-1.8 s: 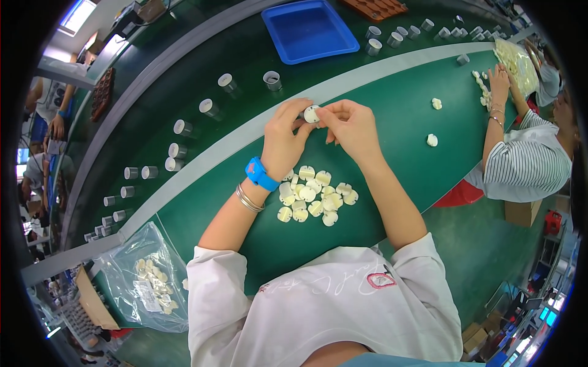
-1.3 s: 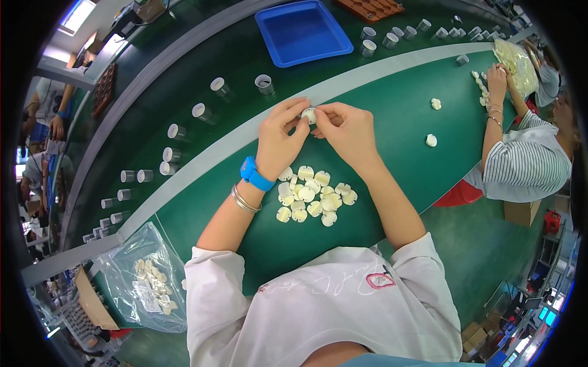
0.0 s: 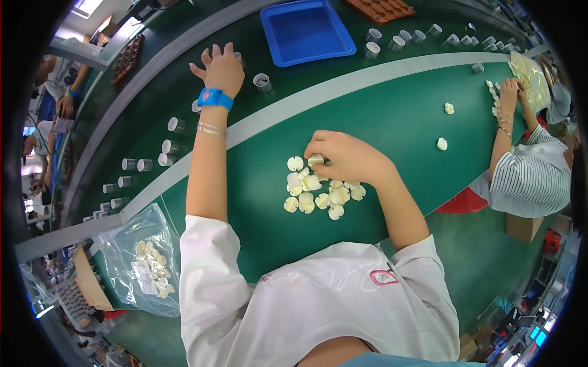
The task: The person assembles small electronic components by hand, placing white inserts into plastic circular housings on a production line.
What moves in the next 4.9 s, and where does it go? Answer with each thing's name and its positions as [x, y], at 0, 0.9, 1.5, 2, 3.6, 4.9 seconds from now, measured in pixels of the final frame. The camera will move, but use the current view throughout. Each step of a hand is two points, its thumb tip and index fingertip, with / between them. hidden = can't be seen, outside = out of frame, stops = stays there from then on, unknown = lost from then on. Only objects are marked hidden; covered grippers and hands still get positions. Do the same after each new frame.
small round plastic housing: [237, 61] [166, 111] stops
small round plastic housing: [262, 83] [321, 101] [325, 107] [321, 116] [179, 132] [179, 132]
small round plastic housing: [373, 36] [373, 36] [373, 36] [373, 36] [340, 40] [324, 112]
white round insert: [316, 161] [337, 99] [327, 105] [321, 114] [174, 134] [174, 134]
white round insert: [295, 163] [295, 163] [295, 163] [295, 163] [354, 90] [323, 113]
left hand: [237, 58]/[231, 47] [324, 115]/[321, 91] [323, 117]/[325, 94] [319, 116]/[323, 100] [325, 36]/[326, 31] [323, 117]/[325, 103]
right hand: [317, 166]/[311, 156] [342, 101]/[341, 97] [332, 104]/[333, 103] [324, 119]/[330, 111] [354, 98]/[355, 93] [329, 114]/[332, 106]

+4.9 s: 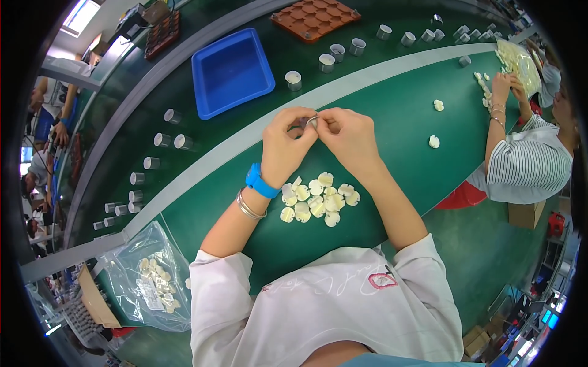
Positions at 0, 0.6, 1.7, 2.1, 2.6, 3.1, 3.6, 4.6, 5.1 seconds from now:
small round plastic housing: [311, 123] [291, 92] [271, 94] [263, 95] stops
small round plastic housing: [337, 52] [337, 52] [316, 41] [314, 103] [314, 115] [315, 121] [303, 108] [286, 81] [277, 69]
small round plastic housing: [357, 46] [357, 46] [357, 46] [357, 46] [357, 46] [357, 46] [357, 46] [311, 64] [316, 104]
white round insert: [312, 122] [290, 90] [264, 97] [251, 101] stops
white round insert: [325, 179] [325, 179] [346, 100] [342, 101] [316, 116] [316, 121] [304, 107] [287, 81] [277, 67]
white round insert: [316, 186] [316, 186] [316, 186] [316, 186] [316, 186] [316, 186] [316, 186] [346, 110] [340, 105]
left hand: [313, 126]/[314, 112] [295, 104]/[289, 83] [321, 51]/[310, 43] [316, 116]/[312, 94] [317, 128]/[314, 103] [315, 126]/[318, 112] [308, 120]/[306, 100] [317, 72]/[301, 63] [326, 118]/[321, 89]
right hand: [319, 123]/[321, 114] [327, 164]/[329, 143] [347, 103]/[344, 94] [347, 104]/[344, 95] [324, 117]/[328, 112] [321, 122]/[326, 116] [323, 140]/[324, 129] [346, 115]/[348, 109] [348, 107]/[345, 106]

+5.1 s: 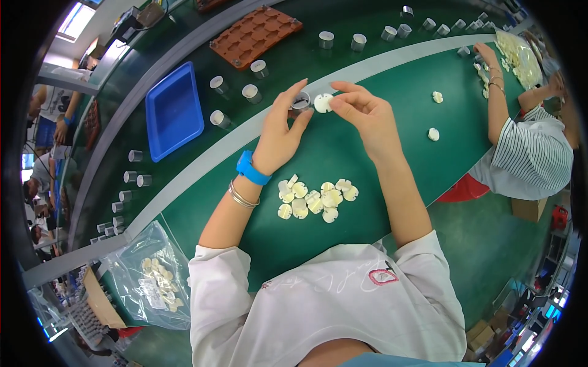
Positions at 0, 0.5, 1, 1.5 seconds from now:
small round plastic housing: [300, 102] [310, 115] [309, 118] [306, 121]
white round insert: [323, 103] [314, 112] [313, 116] [313, 119]
left hand: [312, 114]/[306, 84] [316, 124]/[312, 101] [313, 119]/[316, 105] [314, 127]/[317, 103]
right hand: [335, 103]/[331, 101] [322, 114]/[327, 109] [319, 116]/[323, 109] [315, 124]/[326, 117]

